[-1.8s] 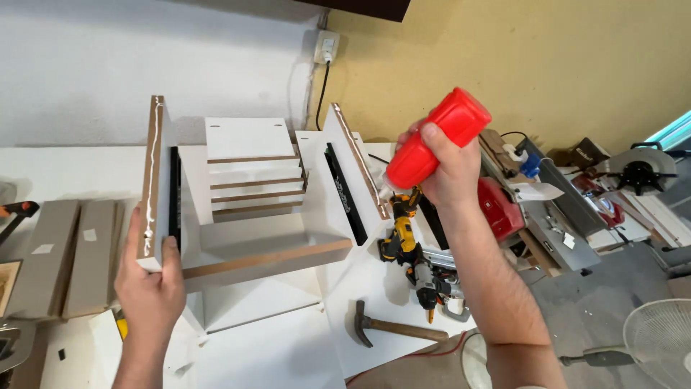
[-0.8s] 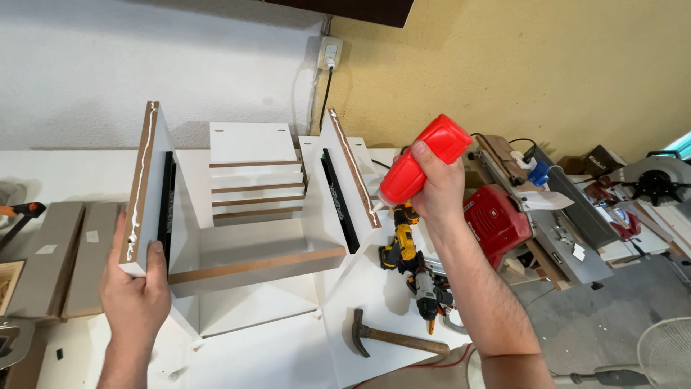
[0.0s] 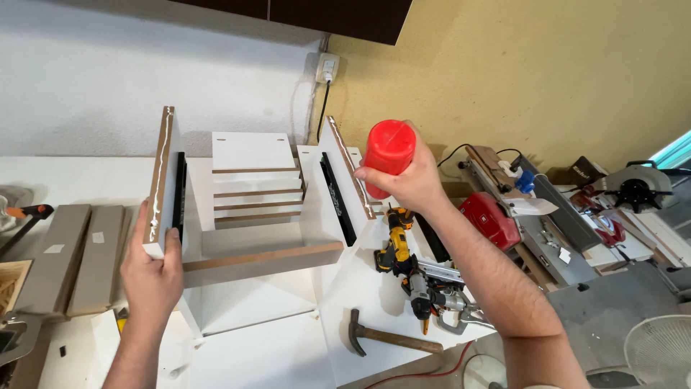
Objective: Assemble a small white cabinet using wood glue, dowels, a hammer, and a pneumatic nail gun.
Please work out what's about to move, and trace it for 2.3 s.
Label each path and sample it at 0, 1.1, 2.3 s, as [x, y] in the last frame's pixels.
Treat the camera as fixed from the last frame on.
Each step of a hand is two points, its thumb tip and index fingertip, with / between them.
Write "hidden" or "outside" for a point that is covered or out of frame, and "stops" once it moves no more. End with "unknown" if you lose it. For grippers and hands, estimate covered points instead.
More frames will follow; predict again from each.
red glue bottle: [389, 155] [379, 285] outside
white cabinet top panel: [262, 359] outside outside
left hand: [171, 233]/[143, 204] outside outside
right hand: [361, 173]/[386, 139] [372, 295]/[368, 294] outside

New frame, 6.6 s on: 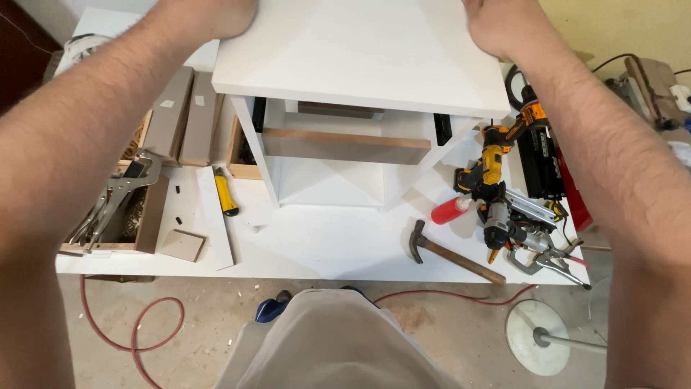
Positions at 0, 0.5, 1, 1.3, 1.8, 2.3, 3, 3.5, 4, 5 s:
white cabinet top panel: [356, 38] [378, 42] [365, 19] [382, 13] [365, 13] [364, 39] stops
right hand: outside/[470, 24] outside outside outside outside outside outside outside [444, 3]/outside outside

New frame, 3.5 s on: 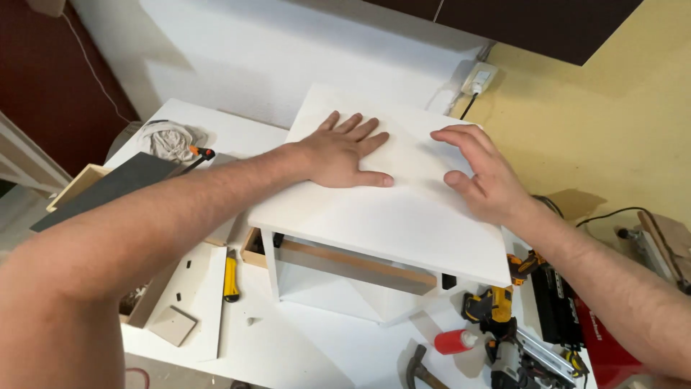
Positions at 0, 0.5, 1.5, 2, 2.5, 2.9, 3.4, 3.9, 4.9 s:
wooden-handled claw hammer: [426, 375] [426, 375] [426, 375] [426, 375] outside outside [425, 381] outside [416, 374]
small square wood block: [173, 325] [173, 325] [173, 325] [173, 325] [173, 325] [173, 325] [173, 325] [175, 331] [290, 189]
right hand: [444, 176]/[435, 136] [458, 188]/[444, 133] [459, 86]/[460, 66] [467, 102]/[469, 82] [481, 380]/[473, 384] outside/[448, 384] outside/[432, 386] outside outside

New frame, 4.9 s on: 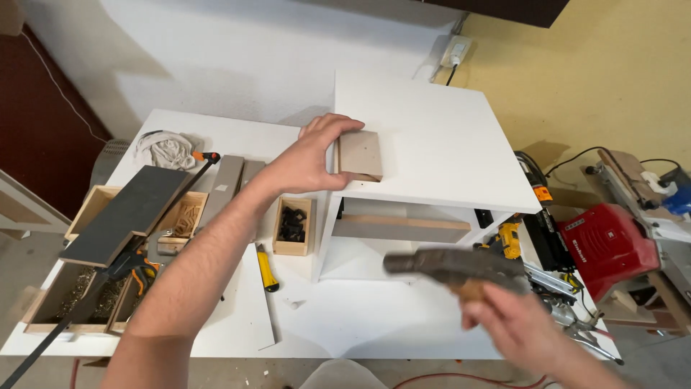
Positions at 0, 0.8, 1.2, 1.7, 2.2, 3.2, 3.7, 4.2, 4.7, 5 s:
wooden-handled claw hammer: [475, 294] [440, 122] [433, 153] [432, 137] [424, 164] [621, 176] [688, 179] [673, 159] [664, 107] [616, 101]
small square wood block: [360, 156] [356, 158] [356, 161] [355, 163] [354, 162] [426, 145] [494, 164] [494, 165] [470, 105] [467, 106]
left hand: [347, 179]/[361, 129] [351, 187]/[348, 116] [350, 191]/[349, 118] [349, 191]/[347, 122] [347, 191]/[346, 123] [428, 173]/[427, 113] [508, 192]/[500, 131] [515, 190]/[506, 131] [483, 126]/[475, 78] [482, 123]/[472, 79]
right hand: [467, 305]/[460, 316] [419, 123]/[431, 150] [410, 147]/[421, 167] [411, 141]/[425, 159] [405, 161]/[419, 179] [561, 167]/[569, 199] [596, 170]/[606, 186] [586, 158]/[595, 172] [579, 96]/[580, 117] [546, 94]/[550, 111]

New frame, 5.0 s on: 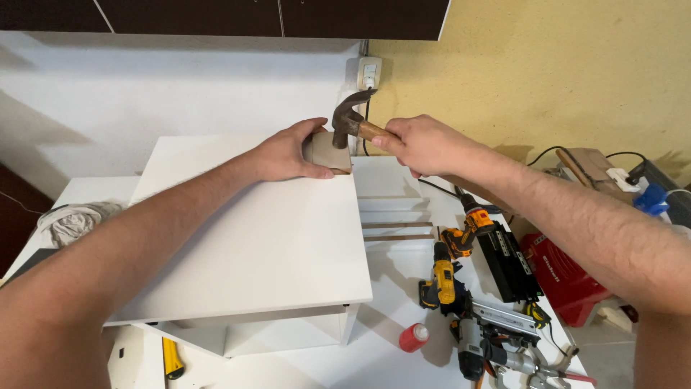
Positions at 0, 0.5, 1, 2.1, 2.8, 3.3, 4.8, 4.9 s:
wooden-handled claw hammer: [416, 157] [404, 152] [412, 162] [215, 163] [215, 160] [218, 175] [195, 170] [188, 168]
small square wood block: [329, 152] [330, 153] [331, 154] [171, 159] [167, 159] [161, 160] [153, 158] [151, 158]
left hand: [329, 177]/[323, 122] [332, 180]/[325, 123] [332, 181]/[325, 125] [163, 191]/[161, 127] [162, 190]/[162, 130] [164, 189]/[156, 129] [146, 180]/[155, 126] [144, 180]/[154, 125]
right hand: [379, 140]/[393, 157] [371, 138]/[390, 155] [371, 145]/[388, 163] [171, 139]/[195, 164] [173, 137]/[200, 157] [184, 153]/[210, 170] [176, 152]/[195, 170] [168, 150]/[188, 166]

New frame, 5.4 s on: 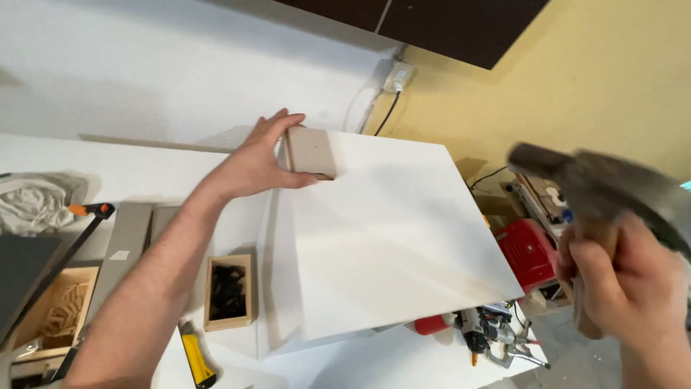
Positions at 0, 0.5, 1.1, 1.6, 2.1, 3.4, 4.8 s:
wooden-handled claw hammer: [597, 238] [491, 350] outside outside outside [543, 372] [636, 284]
small square wood block: [311, 152] outside outside outside outside [523, 270] [515, 270]
left hand: [313, 185]/[301, 117] outside/[298, 342] outside outside/[322, 386] outside/[322, 385] [533, 304]/[511, 250] [525, 305]/[501, 242]

